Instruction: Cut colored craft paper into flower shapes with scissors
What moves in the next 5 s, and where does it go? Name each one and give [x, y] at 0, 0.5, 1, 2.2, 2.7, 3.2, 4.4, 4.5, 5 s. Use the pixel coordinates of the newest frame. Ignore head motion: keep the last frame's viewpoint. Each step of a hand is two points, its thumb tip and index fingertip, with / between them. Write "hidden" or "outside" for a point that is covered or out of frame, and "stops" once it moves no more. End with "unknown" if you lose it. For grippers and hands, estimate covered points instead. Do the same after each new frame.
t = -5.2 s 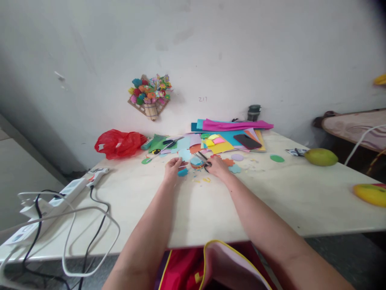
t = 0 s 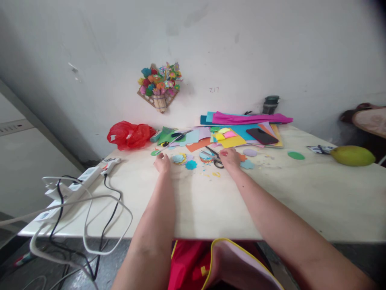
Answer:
bright blue paper flower: [191, 165] [191, 165] [191, 165] [191, 165] [191, 167] [193, 157] [198, 160] [197, 161] [195, 164]
left hand: [164, 155]/[163, 153] [157, 161]/[149, 157] unknown
right hand: [221, 154]/[220, 153] [213, 157]/[212, 155] [201, 164]/[201, 159] [191, 166]/[193, 161] [194, 166]/[194, 163] [194, 156]/[197, 158] [214, 157]/[211, 153] [214, 157]/[211, 153] [215, 161]/[209, 152]

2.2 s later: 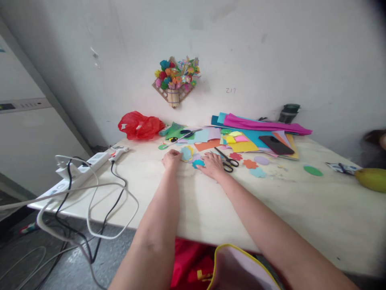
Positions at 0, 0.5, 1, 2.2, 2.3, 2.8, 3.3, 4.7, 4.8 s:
bright blue paper flower: [198, 164] [198, 166] [202, 157] [206, 160] [205, 161] [202, 164] stops
left hand: [181, 155]/[180, 155] [180, 155]/[177, 150] [201, 157]/[200, 159] [205, 159]/[200, 162] [204, 160]/[200, 163] [199, 163]/[197, 164] [203, 161]/[197, 152] [205, 165]/[199, 162] [204, 164]/[199, 161]
right hand: [198, 165]/[201, 160] [201, 166]/[201, 162] [203, 155]/[205, 158] [223, 159]/[220, 154] [223, 160]/[220, 154] [223, 163]/[218, 153] [233, 155]/[235, 150] [215, 162]/[210, 156] [215, 162]/[209, 156]

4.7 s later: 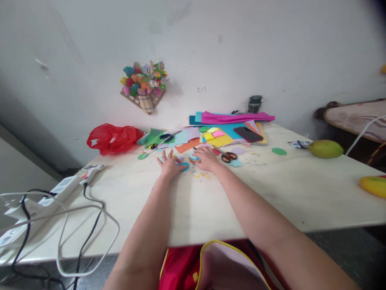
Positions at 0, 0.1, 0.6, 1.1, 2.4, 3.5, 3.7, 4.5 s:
bright blue paper flower: [185, 166] [184, 166] [184, 167] [176, 158] hidden [181, 158] [178, 156] [176, 157]
left hand: [187, 166]/[181, 165] [187, 166]/[182, 164] [186, 166]/[181, 165] [174, 153]/[171, 154] unknown
right hand: [196, 161]/[191, 157] [196, 162]/[190, 157] [190, 164]/[188, 162] [180, 173]/[180, 163] [207, 165]/[203, 162] [197, 160]/[196, 155] stops

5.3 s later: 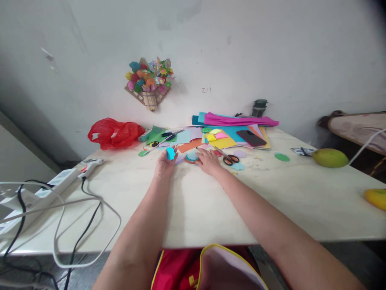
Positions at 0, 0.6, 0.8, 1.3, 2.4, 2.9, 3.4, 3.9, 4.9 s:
bright blue paper flower: [171, 154] [180, 157] [181, 158] [181, 158] [181, 158] [181, 158] [185, 154] [187, 155] [183, 153]
left hand: [168, 149]/[170, 148] [180, 149]/[177, 154] [181, 150]/[177, 155] [181, 149]/[178, 155] [180, 149]/[178, 154] [182, 150]/[179, 154] [182, 148]/[180, 147] [185, 149]/[184, 154] [189, 148]/[185, 153]
right hand: [197, 161]/[195, 154] [192, 157]/[198, 149] [194, 158]/[195, 150] [198, 154]/[196, 150] [197, 148]/[196, 150] [196, 148]/[196, 151] [198, 143]/[200, 151] [200, 146]/[201, 150] [193, 151]/[196, 155]

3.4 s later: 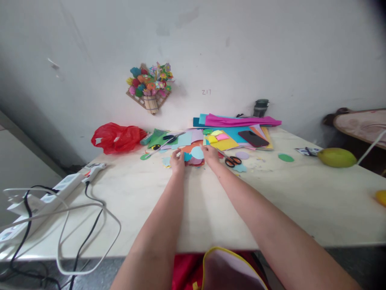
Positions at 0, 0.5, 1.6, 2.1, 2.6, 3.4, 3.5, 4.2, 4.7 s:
bright blue paper flower: [186, 157] [189, 158] [184, 156] [182, 153] [178, 152] [186, 153] [188, 153] [194, 156] [194, 157]
light blue paper circle: [197, 152] [200, 156] [193, 157] [193, 156] [188, 154] [200, 151] [199, 151] [197, 153] [195, 153]
left hand: [184, 151]/[181, 149] [187, 152]/[186, 156] [190, 151]/[187, 155] [186, 149]/[184, 155] [183, 148]/[181, 153] [186, 148]/[185, 153] [188, 149]/[186, 153] [194, 152]/[193, 155] [195, 154]/[192, 153]
right hand: [200, 145]/[202, 153] [202, 148]/[202, 152] [194, 153]/[198, 157] [196, 150]/[203, 157] [199, 152]/[199, 153] [202, 148]/[205, 154] [202, 149]/[205, 155] [196, 150]/[199, 156] [193, 153]/[199, 158]

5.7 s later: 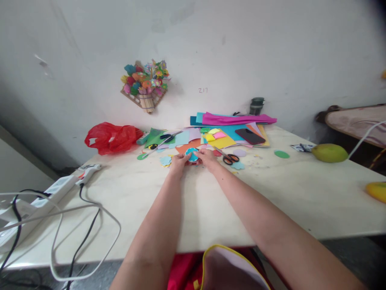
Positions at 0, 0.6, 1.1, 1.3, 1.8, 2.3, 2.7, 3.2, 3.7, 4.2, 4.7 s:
left hand: [193, 153]/[190, 158] [191, 152]/[189, 157] [193, 152]/[190, 159] [191, 149]/[191, 157] [186, 147]/[191, 157] [192, 151]/[191, 158] [194, 154]/[189, 159] [193, 154]/[189, 159] [195, 155]/[191, 158] stops

